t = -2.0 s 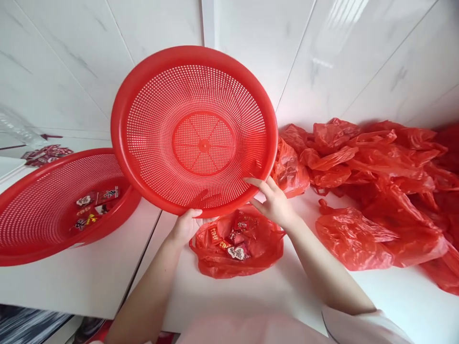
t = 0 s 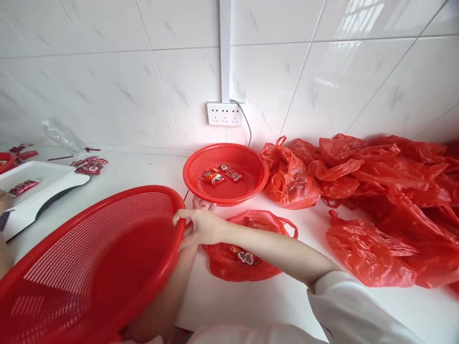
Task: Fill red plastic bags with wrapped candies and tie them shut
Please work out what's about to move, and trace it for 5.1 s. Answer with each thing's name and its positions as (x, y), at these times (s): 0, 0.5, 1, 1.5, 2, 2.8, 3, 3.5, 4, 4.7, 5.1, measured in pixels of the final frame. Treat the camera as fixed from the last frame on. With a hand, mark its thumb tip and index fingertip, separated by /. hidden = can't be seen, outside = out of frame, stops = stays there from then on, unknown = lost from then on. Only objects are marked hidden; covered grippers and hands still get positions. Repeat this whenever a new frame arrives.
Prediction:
red plastic colander: (90, 268) (113, 203) (109, 197) stops
red plastic colander: (214, 174) (225, 175) (228, 170) stops
red plastic bag: (245, 250) (245, 250) (245, 250) (247, 245) (281, 231) (247, 223) (238, 226) (252, 221) (252, 218) (286, 214) (280, 240)
right hand: (179, 247)/(177, 229) (153, 220)/(157, 201) (187, 251)/(173, 238) (297, 228)/(291, 213) (342, 174)/(367, 159) (275, 205)/(272, 202) (268, 232)/(260, 233) (263, 190)/(256, 180) (276, 184)/(273, 180) (357, 179)/(357, 173) (330, 209)/(319, 203)

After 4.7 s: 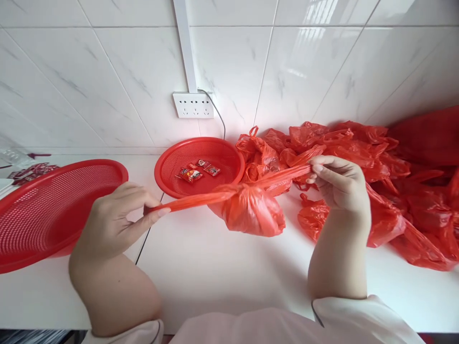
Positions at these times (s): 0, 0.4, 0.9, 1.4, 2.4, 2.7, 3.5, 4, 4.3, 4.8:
red plastic bag: (251, 210) (252, 240) (256, 235) (427, 189) hidden hidden hidden hidden hidden hidden
red plastic bag: (313, 219) (313, 219) (313, 219) (313, 219) (258, 224) (231, 258) (218, 239) (218, 222) (219, 233) (221, 238)
left hand: (164, 211)/(157, 215) (192, 214)/(185, 223) (200, 211)/(200, 201) (200, 207)/(194, 206) (254, 238)/(267, 205) (224, 243)/(225, 229) (205, 217)/(210, 217) (219, 235)/(223, 231) (199, 240)/(202, 235) (193, 249)/(212, 228)
right hand: (314, 167)/(314, 162) (292, 198)/(284, 194) (261, 240)/(241, 220) (406, 191)/(428, 173) (280, 226)/(262, 217) (280, 228)/(278, 240) (239, 237)/(228, 234) (249, 228)/(240, 226) (249, 222)/(253, 227) (247, 245)/(233, 214)

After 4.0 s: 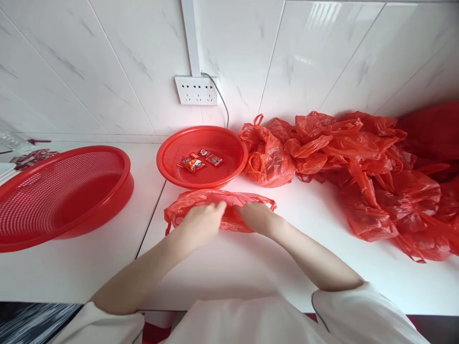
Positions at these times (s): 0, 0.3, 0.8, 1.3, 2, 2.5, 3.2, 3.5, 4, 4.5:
red plastic colander: (202, 158) (202, 158) (202, 158) (202, 158) (202, 158) (201, 156) (199, 155) (196, 146) (205, 137) (197, 137)
red plastic bag: (219, 208) (220, 219) (222, 225) (229, 226) (225, 226) (215, 223) stops
red candy packet with round logo: (214, 160) (214, 160) (214, 160) (214, 160) (214, 160) (214, 160) (214, 160) (214, 160) (217, 171) (220, 183)
left hand: (220, 220)/(224, 217) (200, 226)/(203, 222) (194, 235)/(212, 215) (214, 242)/(222, 211) (199, 181)/(215, 193) unknown
right hand: (249, 215)/(240, 214) (249, 210)/(253, 215) (247, 232)/(233, 202) (235, 228)/(225, 208) (224, 211)/(217, 209) (223, 203)/(218, 202) (232, 208)/(235, 211) (233, 182)/(229, 185) (222, 206)/(217, 184) (225, 184)/(225, 186)

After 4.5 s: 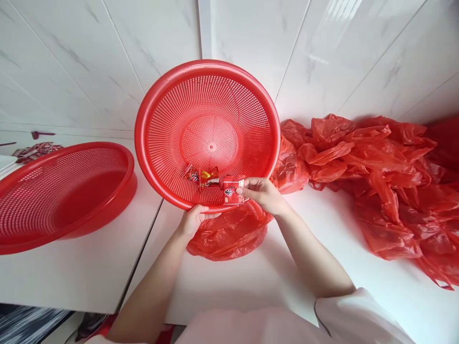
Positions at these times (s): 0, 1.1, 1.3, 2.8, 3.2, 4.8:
red plastic colander: (208, 138) (217, 141) (217, 142) (214, 143) (223, 140) (228, 139)
red candy packet with round logo: (232, 190) (238, 194) (241, 194) hidden (221, 224) (221, 224)
red and white candy packet: (214, 155) (214, 155) (214, 155) (214, 155) (232, 186) (235, 225)
left hand: (209, 207)/(216, 200) (212, 207)/(219, 204) (212, 208)/(220, 203) (210, 207)/(217, 203) (214, 210)/(222, 200) (217, 212)/(225, 205)

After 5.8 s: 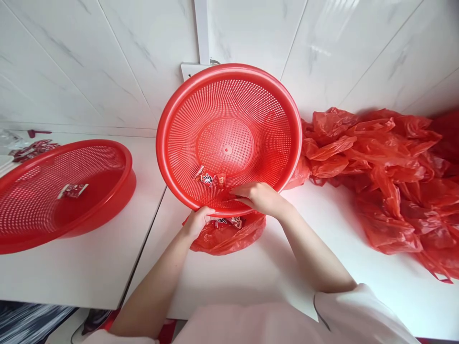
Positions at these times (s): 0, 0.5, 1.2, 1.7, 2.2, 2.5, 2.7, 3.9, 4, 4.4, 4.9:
red plastic colander: (229, 141) (226, 139) (222, 134) (209, 139) (211, 139) (219, 141) (213, 137) (211, 136) (212, 136) (218, 138) (229, 141)
red, gold and white snack packet: (228, 196) (237, 184) (226, 191) (219, 200) (219, 204) (218, 202) (217, 201) (224, 180) (226, 178) (240, 166) (238, 175)
left hand: (215, 209)/(226, 201) (215, 209)/(225, 202) (214, 208)/(223, 196) (208, 204)/(216, 196) (208, 194)/(220, 194) (213, 202)/(218, 197) (211, 203)/(214, 197) (207, 197)/(208, 197) (207, 197)/(208, 198) (210, 199)/(213, 196) (213, 202)/(217, 199)
right hand: (237, 199)/(227, 198) (243, 182)/(238, 175) (236, 199)/(226, 186) (230, 215)/(220, 194) (231, 210)/(223, 200) (230, 207)/(220, 196) (234, 204)/(224, 201) (237, 184)/(237, 184) (237, 183)/(237, 183) (242, 178)/(241, 171) (237, 184)/(237, 175)

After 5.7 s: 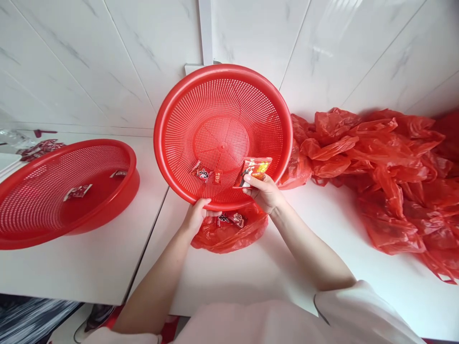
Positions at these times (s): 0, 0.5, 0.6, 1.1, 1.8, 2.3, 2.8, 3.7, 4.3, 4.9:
red plastic colander: (223, 140) (213, 139) (205, 135) (177, 118) (229, 139) (209, 134) (208, 134) (215, 137) (234, 131) (224, 132)
red, gold and white snack packet: (253, 172) (263, 166) (251, 174) (231, 223) stops
small orange wrapped candy: (217, 177) (217, 177) (217, 177) (217, 177) (226, 182) (231, 186) (237, 178) (240, 198) hidden hidden
red candy packet with black and white print: (202, 173) (202, 173) (202, 173) (202, 173) (202, 173) (202, 173) (202, 173) (202, 173) (202, 173) (233, 178)
left hand: (212, 198)/(216, 196) (209, 196)/(213, 197) (207, 195)/(210, 195) (201, 192)/(200, 185) (216, 201)/(221, 197) (208, 196)/(212, 191) (208, 195)/(211, 191) (211, 197)/(215, 193) (220, 205)/(224, 202) (211, 199)/(213, 191)
right hand: (245, 177)/(245, 174) (255, 176)/(256, 164) (249, 189)/(250, 169) (237, 200)/(233, 197) (224, 210)/(218, 194) (235, 188)/(232, 181) (243, 179)/(239, 174) (241, 193)/(245, 201) (235, 196)/(228, 178) (242, 179)/(233, 175)

